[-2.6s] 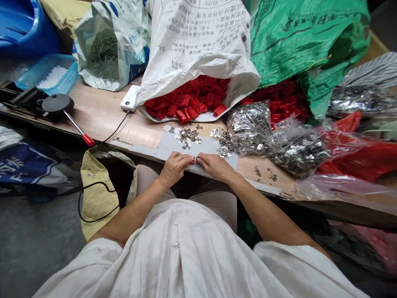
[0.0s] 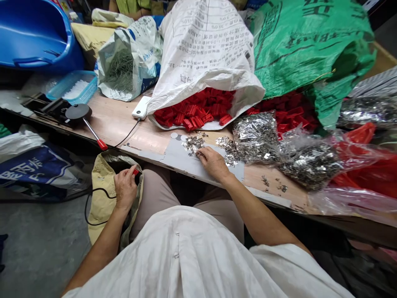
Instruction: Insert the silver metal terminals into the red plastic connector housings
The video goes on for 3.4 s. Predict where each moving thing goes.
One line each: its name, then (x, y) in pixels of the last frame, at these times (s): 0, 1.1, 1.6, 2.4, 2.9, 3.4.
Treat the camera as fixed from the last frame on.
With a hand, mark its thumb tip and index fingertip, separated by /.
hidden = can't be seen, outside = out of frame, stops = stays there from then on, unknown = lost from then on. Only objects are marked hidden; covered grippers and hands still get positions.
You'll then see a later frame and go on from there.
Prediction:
handful of red connector housings: hidden hidden hidden (186, 115) (179, 110) (176, 121)
left hand: (133, 174)/(136, 165) (187, 137)/(186, 123) (189, 128)/(191, 122) (167, 123)/(167, 113) (169, 107)/(162, 102) (170, 121)/(166, 116)
right hand: (199, 155)/(195, 154) (205, 156)/(202, 152) (206, 154)/(203, 151) (200, 133)/(204, 116) (186, 124)/(196, 102) (177, 127)/(183, 107)

